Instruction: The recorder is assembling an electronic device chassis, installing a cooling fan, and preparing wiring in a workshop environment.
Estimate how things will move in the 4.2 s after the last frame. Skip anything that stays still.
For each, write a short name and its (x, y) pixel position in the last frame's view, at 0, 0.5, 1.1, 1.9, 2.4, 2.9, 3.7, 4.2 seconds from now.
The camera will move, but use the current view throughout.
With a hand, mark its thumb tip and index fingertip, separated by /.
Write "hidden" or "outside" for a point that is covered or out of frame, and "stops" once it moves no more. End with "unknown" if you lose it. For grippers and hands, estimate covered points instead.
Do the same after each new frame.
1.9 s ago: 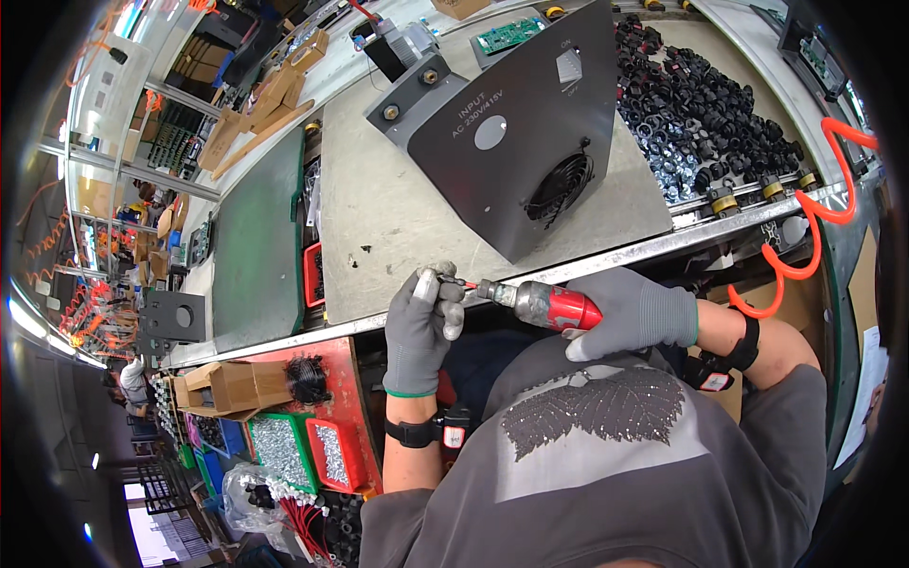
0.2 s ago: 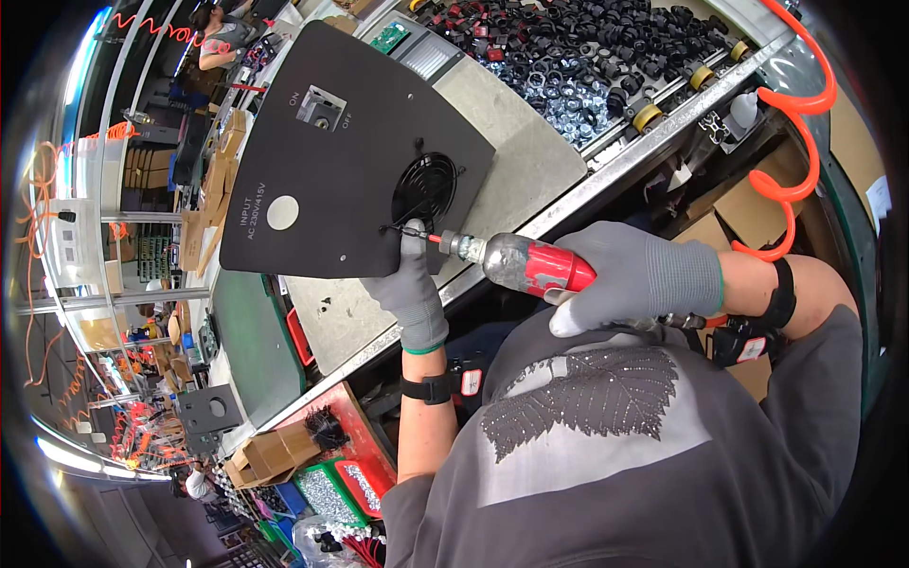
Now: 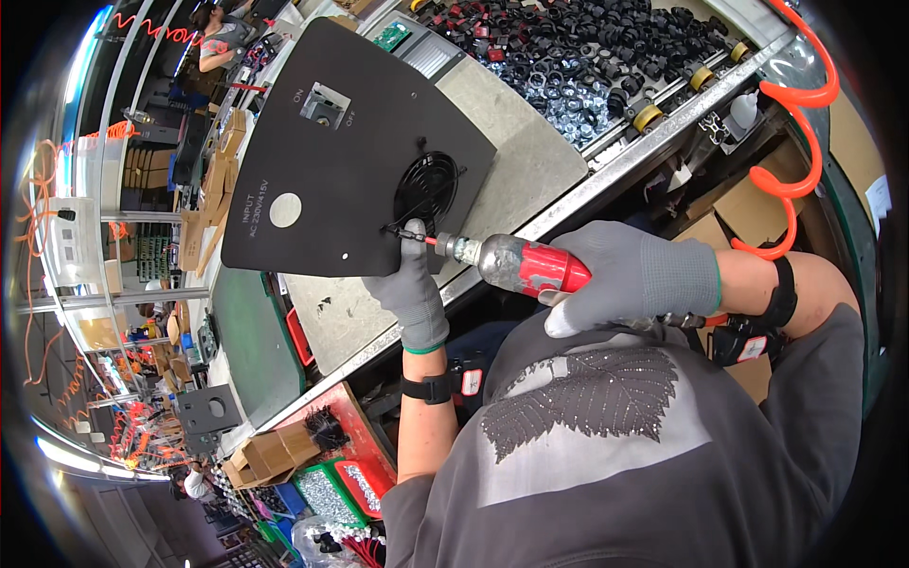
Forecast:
dark gray metal chassis with fan: (358, 160) (358, 161) (363, 160) (360, 158) (380, 165) (380, 165) (380, 165) (366, 162)
red and silver pneumatic screwdriver: (537, 267) (521, 276) (530, 277) (525, 289) (566, 297) (488, 302) (540, 293) (559, 278)
left hand: (413, 225)/(392, 222) (420, 221)/(397, 220) (426, 233)/(392, 216) (419, 222)/(405, 214) (335, 313)/(314, 303) (329, 306)/(324, 298) (388, 289)/(380, 273) (406, 242)/(404, 222)
right hand: (556, 330)/(555, 302) (533, 341)/(551, 318) (544, 338)/(566, 310) (524, 337)/(554, 334) (581, 355)/(589, 318) (508, 346)/(522, 322) (557, 336)/(544, 307) (569, 324)/(580, 299)

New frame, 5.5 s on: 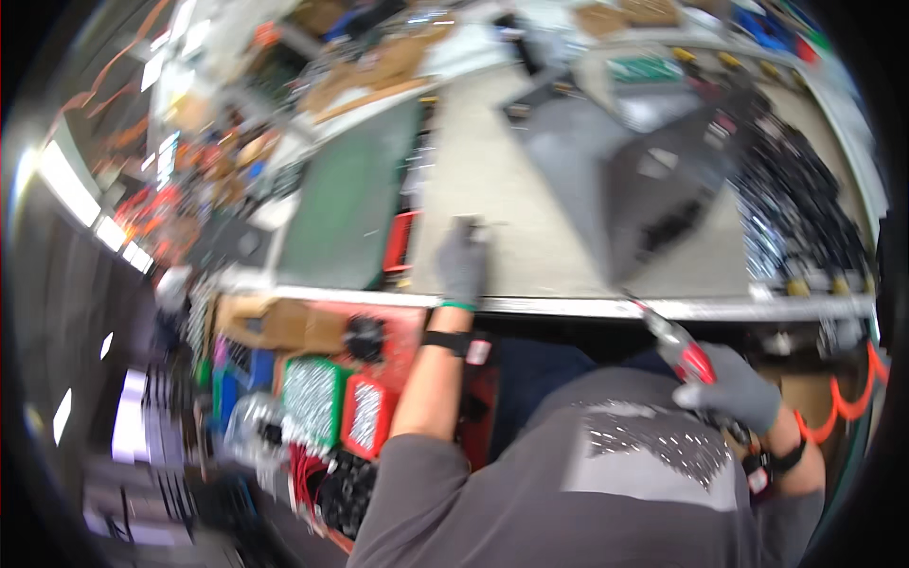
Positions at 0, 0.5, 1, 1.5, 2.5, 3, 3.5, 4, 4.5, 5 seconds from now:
dark gray metal chassis with fan: (646, 173) (646, 173) (646, 173) (622, 159) (630, 159) (660, 169) stops
red and silver pneumatic screwdriver: (687, 359) (654, 346) (664, 358) (729, 356) (733, 316) (725, 299) (720, 284) (707, 279) hidden hidden
left hand: (485, 235)/(476, 223) (585, 268)/(590, 276) (608, 284)/(608, 280) (609, 283)/(585, 231) (612, 279)/(610, 259) (464, 224)/(458, 212) (415, 224)/(416, 215) (393, 240)/(383, 227) (707, 110)/(705, 90) (714, 76)/(712, 58)
right hand: (681, 402)/(683, 374) (663, 386)/(664, 365) (673, 398)/(671, 377) (716, 392)/(722, 381) (722, 360)/(730, 357) (742, 329)/(740, 292) (734, 322)/(729, 274) (720, 321)/(700, 269) (704, 284)/(701, 251) (703, 284)/(699, 248)

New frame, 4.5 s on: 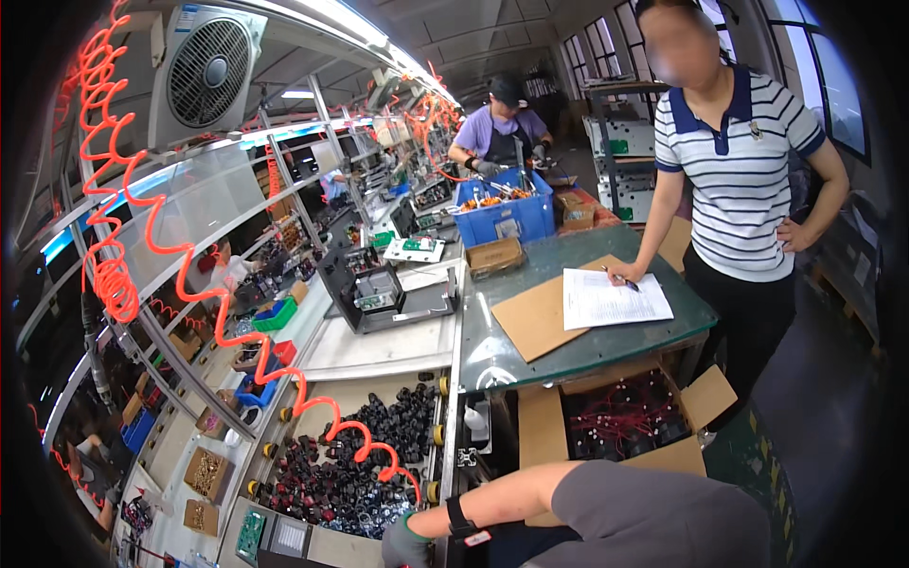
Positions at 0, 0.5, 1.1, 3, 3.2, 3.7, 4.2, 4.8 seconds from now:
red and silver pneumatic screwdriver: hidden hidden outside (400, 563) (400, 567) outside outside outside
left hand: (293, 503)/(277, 495) (269, 480)/(255, 470) outside outside outside outside outside outside
right hand: (423, 567)/(399, 563) outside/(397, 564) (444, 565)/(415, 567) (437, 567)/(409, 561) outside outside/(407, 566) (444, 564)/(411, 567) (444, 547)/(421, 552)

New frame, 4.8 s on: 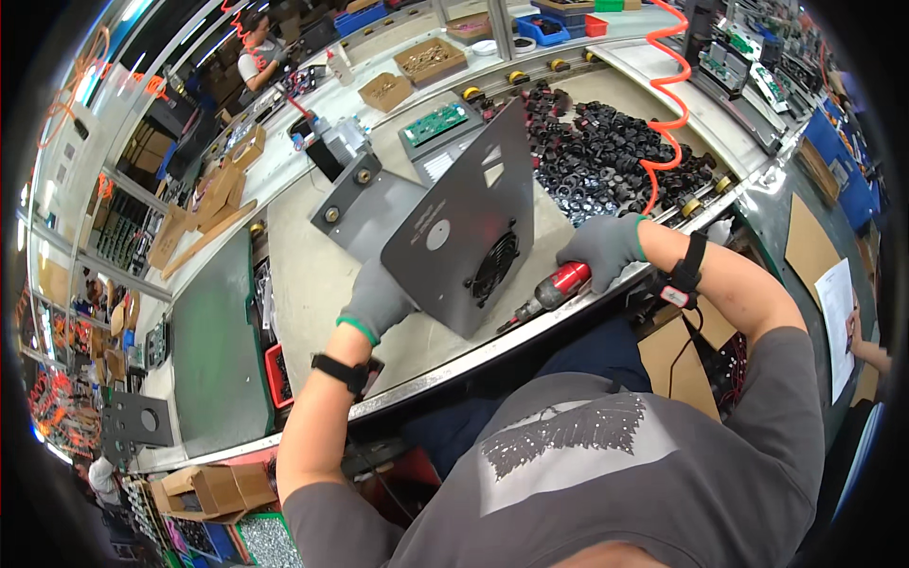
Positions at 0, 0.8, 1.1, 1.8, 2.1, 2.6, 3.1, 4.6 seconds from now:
dark gray metal chassis with fan: (452, 227) (404, 265) (384, 287) (355, 299) stops
red and silver pneumatic screwdriver: (562, 284) (721, 263) (701, 274) (707, 261) stops
black plastic cable gland: hidden hidden hidden hidden hidden (526, 294) (525, 290) (310, 311)
left hand: (425, 283)/(420, 256) (425, 344)/(407, 303) (393, 366)/(359, 320) (491, 398)/(495, 384) (565, 252)/(580, 255) (526, 270)/(530, 267) (523, 275)/(520, 270) (343, 328)/(305, 323)
right hand: (603, 290)/(575, 273) (715, 273)/(722, 260) (702, 283)/(707, 273) (618, 223)/(610, 208) (568, 293)/(559, 253) (630, 193)/(617, 182) (602, 164)/(593, 162) (287, 230)/(282, 238)

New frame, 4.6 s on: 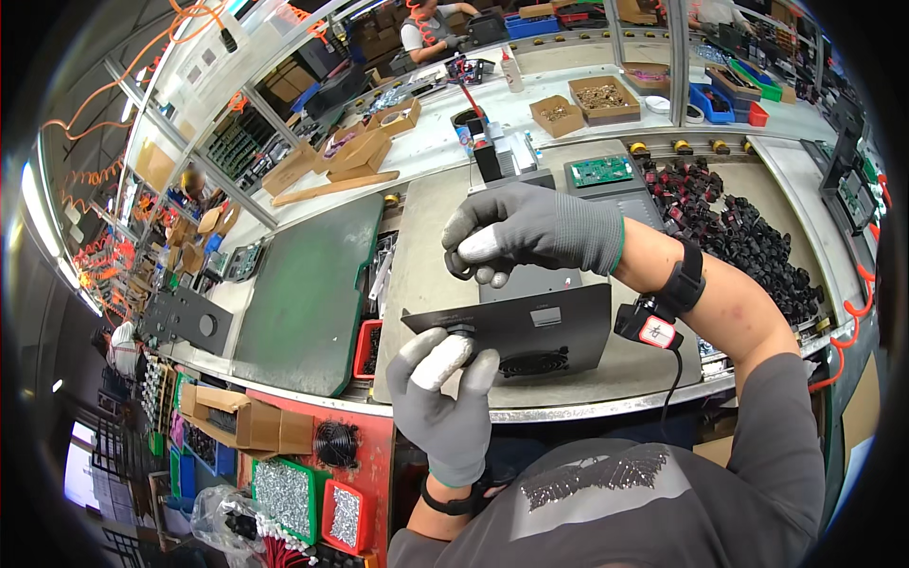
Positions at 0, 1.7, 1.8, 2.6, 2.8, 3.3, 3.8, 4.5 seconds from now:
black plastic cable gland: (460, 335) hidden hidden hidden hidden hidden hidden (431, 349)
left hand: (485, 361)/(454, 347) (393, 363)/(377, 338) (388, 359)/(376, 337) (406, 347)/(377, 329) (401, 358)/(386, 341) (398, 367)/(380, 340) (401, 347)/(373, 332) (435, 388)/(357, 344)
right hand: (466, 250)/(452, 251) (392, 322)/(382, 322) (390, 322)/(383, 323) (394, 309)/(374, 304) (380, 320)/(371, 316) (388, 325)/(373, 321) (387, 322)/(372, 320) (650, 155)/(652, 156)

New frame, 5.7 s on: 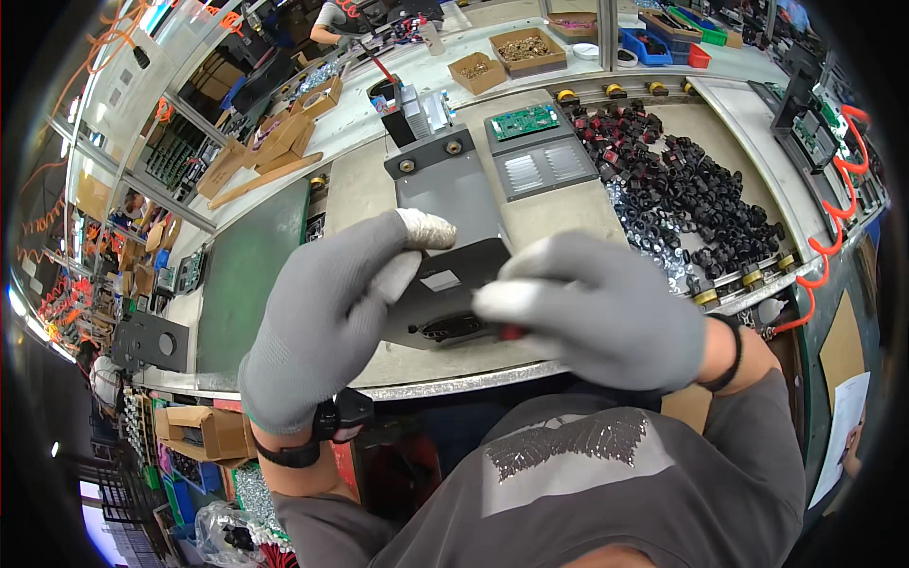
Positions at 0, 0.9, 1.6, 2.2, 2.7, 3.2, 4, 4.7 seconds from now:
dark gray metal chassis with fan: (452, 256) (459, 309) (421, 306) (460, 263) (460, 263) (452, 350) (444, 352) (443, 295)
black plastic cable gland: (334, 327) (334, 327) (334, 327) (334, 327) (334, 327) (405, 418) (412, 424) hidden
black plastic lock nut: hidden hidden hidden hidden (388, 337) (419, 430) (428, 434) (415, 414)
red rocker switch: (511, 331) (467, 277) (371, 276) (368, 287) (368, 287) (518, 411) hidden hidden
white glue bottle: hidden hidden hidden hidden (795, 259) (452, 369) (440, 416) (423, 395)
left hand: (403, 261)/(429, 233) (455, 320)/(454, 246) (367, 289)/(360, 208) (322, 327)/(277, 270) (402, 363)/(336, 325) (458, 450)/(349, 434) (457, 458)/(356, 440) (457, 441)/(349, 420)
right hand: (525, 320)/(493, 287) (486, 278)/(407, 216) (455, 298)/(485, 183) (770, 316)/(766, 315) (814, 267)/(805, 228) (464, 385)/(451, 352) (453, 412)/(436, 385) (441, 406)/(411, 362)

